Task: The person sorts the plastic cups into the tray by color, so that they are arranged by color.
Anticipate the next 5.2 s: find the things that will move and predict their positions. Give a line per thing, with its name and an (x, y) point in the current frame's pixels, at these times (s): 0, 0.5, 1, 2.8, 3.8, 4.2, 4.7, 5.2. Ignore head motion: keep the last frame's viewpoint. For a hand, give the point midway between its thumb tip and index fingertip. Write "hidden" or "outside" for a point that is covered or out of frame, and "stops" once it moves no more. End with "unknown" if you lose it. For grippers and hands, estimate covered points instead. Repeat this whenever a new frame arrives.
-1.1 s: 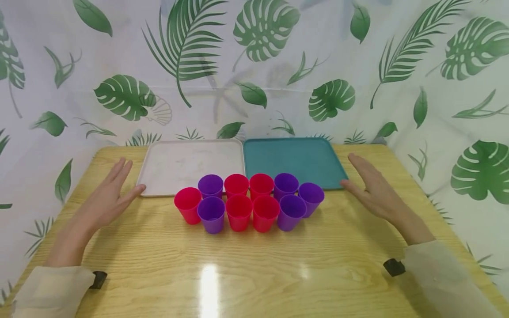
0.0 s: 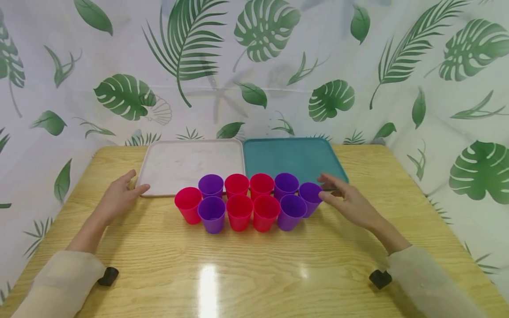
purple plastic cup: (310, 199) (311, 198) (310, 198) (331, 178) (349, 147) (354, 136) (350, 127) (343, 123)
right hand: (322, 181) (319, 186) (317, 189) (334, 174) (353, 145) (357, 134) (354, 125) (348, 120)

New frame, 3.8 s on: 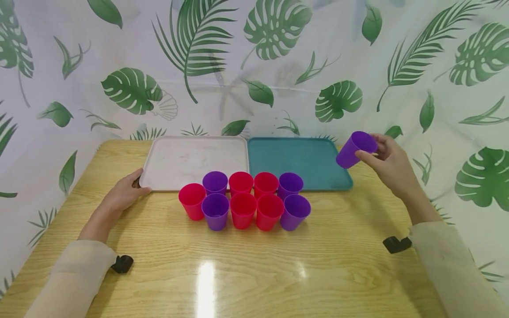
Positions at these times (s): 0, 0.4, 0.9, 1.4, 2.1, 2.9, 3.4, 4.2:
purple plastic cup: (355, 149) (361, 138) (358, 129) (350, 125) (337, 127) (331, 140) stops
right hand: (360, 147) (364, 136) (361, 126) (355, 121) (341, 123) (335, 133) (336, 135) (357, 125)

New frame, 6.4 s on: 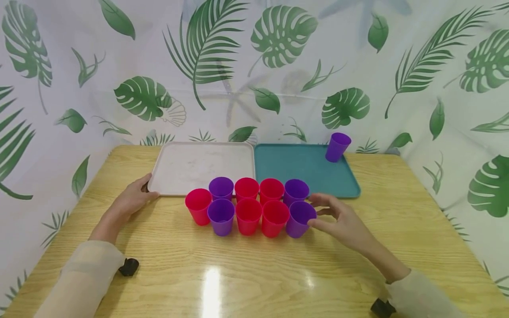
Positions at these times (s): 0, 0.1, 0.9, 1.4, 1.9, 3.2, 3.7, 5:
purple plastic cup: (301, 219) (301, 219) (301, 220) (301, 220) (304, 221) (344, 159) (337, 133) (314, 133)
right hand: (313, 205) (312, 206) (307, 210) (307, 210) (308, 211) (348, 151) (343, 126) (319, 128)

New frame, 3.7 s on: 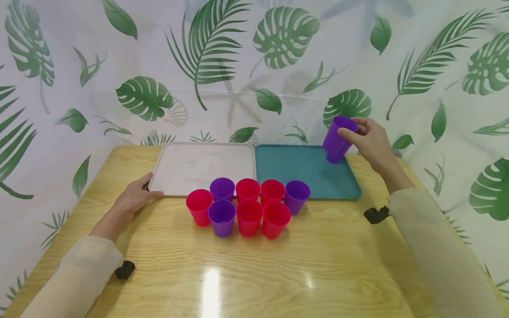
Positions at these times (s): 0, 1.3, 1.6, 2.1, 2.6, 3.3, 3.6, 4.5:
purple plastic cup: (339, 134) (316, 134) (313, 139) (313, 143) stops
right hand: (345, 128) (320, 129) (318, 134) (318, 137) (317, 138) (327, 134) (333, 134) (332, 163)

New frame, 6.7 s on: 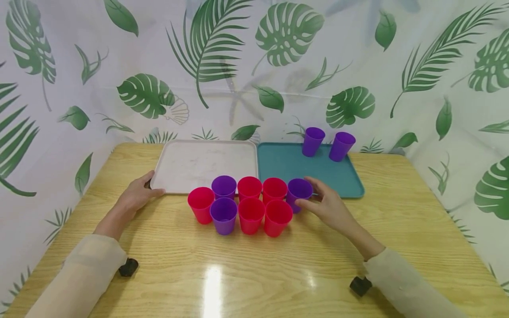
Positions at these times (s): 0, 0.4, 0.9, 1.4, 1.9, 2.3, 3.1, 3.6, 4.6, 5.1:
purple plastic cup: (299, 194) (300, 195) (314, 183) (326, 160) (318, 147) (303, 144) (287, 139) (284, 141) stops
right hand: (304, 187) (304, 186) (319, 174) (330, 154) (321, 142) (307, 138) (294, 133) (290, 135) (297, 130) (306, 141)

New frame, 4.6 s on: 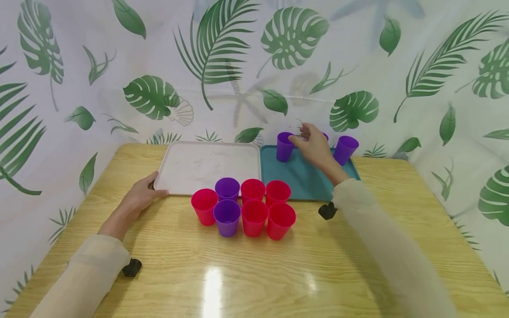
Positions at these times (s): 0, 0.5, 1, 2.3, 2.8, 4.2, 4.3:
right hand: (301, 133) (309, 144) (309, 170) (261, 198) (246, 202) (238, 212) (238, 212)

